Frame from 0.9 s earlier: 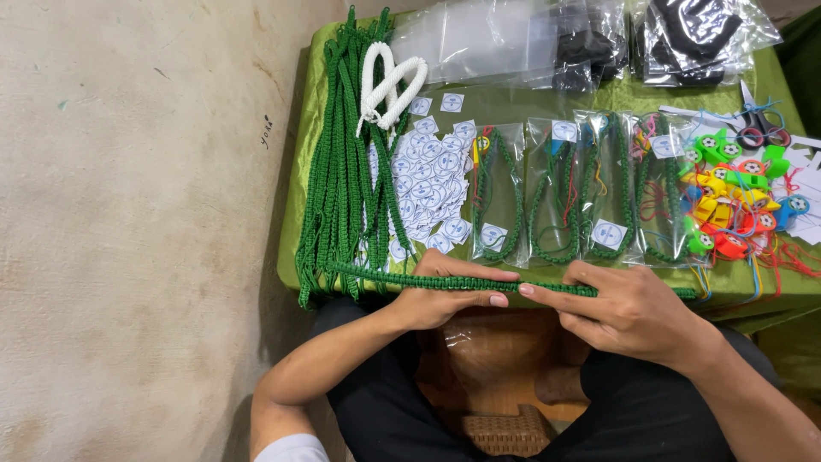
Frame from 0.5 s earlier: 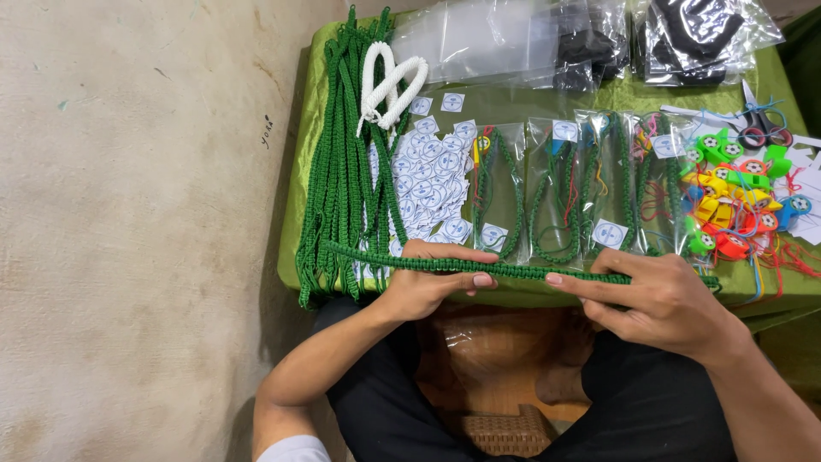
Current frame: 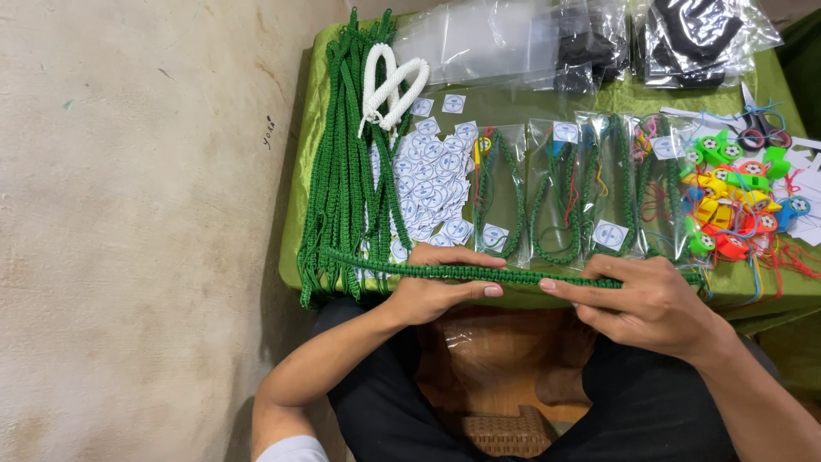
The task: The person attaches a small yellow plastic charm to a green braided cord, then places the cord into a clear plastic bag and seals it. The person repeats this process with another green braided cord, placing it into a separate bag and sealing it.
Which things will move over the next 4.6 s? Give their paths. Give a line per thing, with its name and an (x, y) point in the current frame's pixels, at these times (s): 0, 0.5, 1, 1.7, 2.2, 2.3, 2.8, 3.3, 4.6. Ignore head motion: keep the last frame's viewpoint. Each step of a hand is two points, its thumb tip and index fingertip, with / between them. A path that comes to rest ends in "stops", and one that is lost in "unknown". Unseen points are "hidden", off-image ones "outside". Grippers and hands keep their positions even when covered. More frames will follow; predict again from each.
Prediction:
green braided cord: (512, 276) (506, 283) (504, 281) (502, 272) (503, 267) (501, 268) (502, 282) (502, 272) (489, 238)
left hand: (498, 289)/(504, 264) (504, 297)/(513, 274) (501, 293)/(508, 270) (491, 280)/(495, 261) (488, 279)/(495, 258) (489, 281)/(496, 259) (501, 294)/(510, 273) (491, 284)/(498, 260) (433, 241)/(431, 223)
right hand: (576, 297)/(546, 285) (564, 303)/(535, 289) (576, 304)/(549, 287) (600, 304)/(577, 283) (597, 295)/(575, 278) (591, 296)/(567, 281) (563, 302)/(528, 284) (590, 292)/(559, 277) (649, 260)/(638, 260)

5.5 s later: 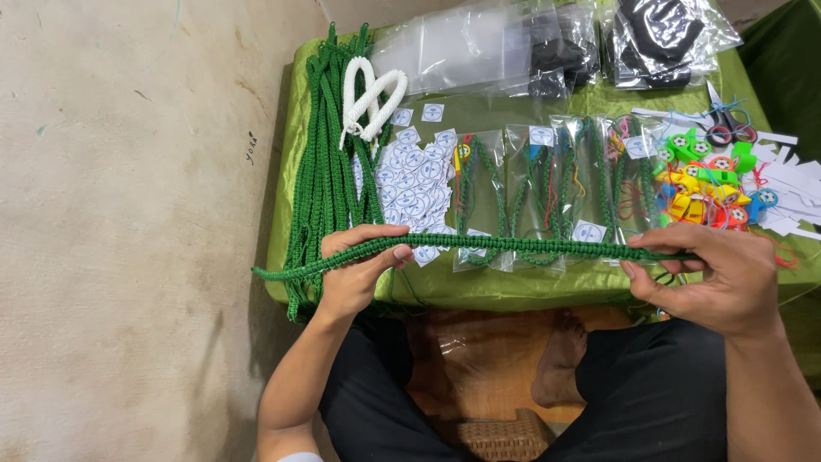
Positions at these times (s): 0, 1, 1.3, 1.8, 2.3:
green braided cord: (471, 241) (470, 245) (472, 267) (452, 269) (448, 274)
left hand: (408, 247)/(407, 230) (416, 254)/(415, 238) (454, 285)/(459, 258) (477, 282)/(486, 265) (492, 283)/(499, 266)
right hand: (627, 260)/(641, 240) (622, 260)/(638, 242) (605, 268)/(615, 254) (554, 283)/(562, 267) (545, 287)/(521, 274)

